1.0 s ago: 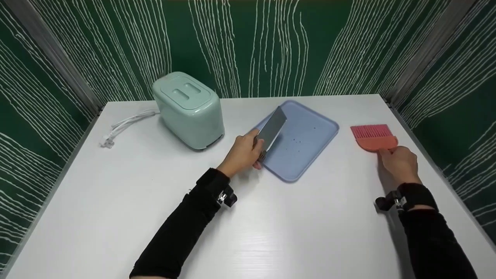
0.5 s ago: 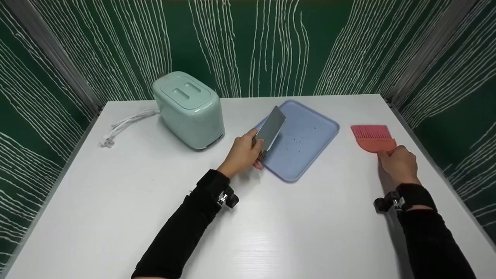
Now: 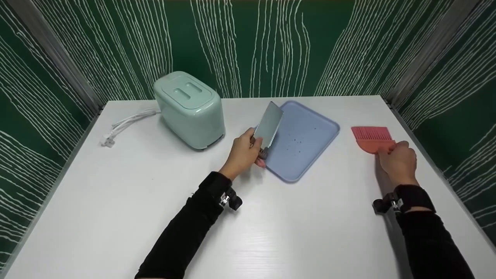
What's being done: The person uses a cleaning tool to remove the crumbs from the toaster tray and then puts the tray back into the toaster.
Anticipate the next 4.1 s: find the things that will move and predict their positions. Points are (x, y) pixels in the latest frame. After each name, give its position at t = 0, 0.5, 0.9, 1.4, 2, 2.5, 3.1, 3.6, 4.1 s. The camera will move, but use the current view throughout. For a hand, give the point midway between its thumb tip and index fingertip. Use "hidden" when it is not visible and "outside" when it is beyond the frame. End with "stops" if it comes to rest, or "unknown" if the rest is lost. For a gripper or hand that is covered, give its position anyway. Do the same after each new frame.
gray metal crumb tray: (267, 128) (269, 124) (275, 121) (279, 122) (272, 123) (265, 129) (256, 139) (248, 150) (240, 155)
left hand: (273, 137) (277, 134) (284, 131) (289, 134) (281, 130) (263, 116) (244, 100) (220, 105) (219, 106)
right hand: (397, 148) (349, 130) (302, 135) (289, 140) (283, 137) (279, 143) (274, 153) (266, 161) (259, 166)

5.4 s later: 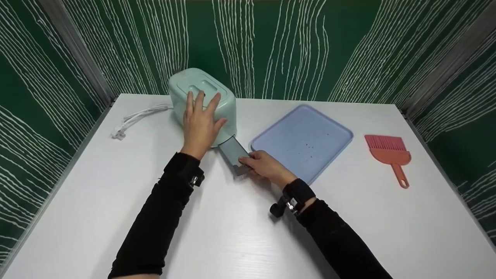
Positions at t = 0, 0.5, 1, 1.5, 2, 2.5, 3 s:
gray metal crumb tray: (236, 156) (235, 153) (235, 150) (230, 146) (230, 145) (227, 142) (226, 142)
right hand: (250, 161) (254, 156) (256, 154) (251, 149) (244, 150) (239, 148) (237, 145)

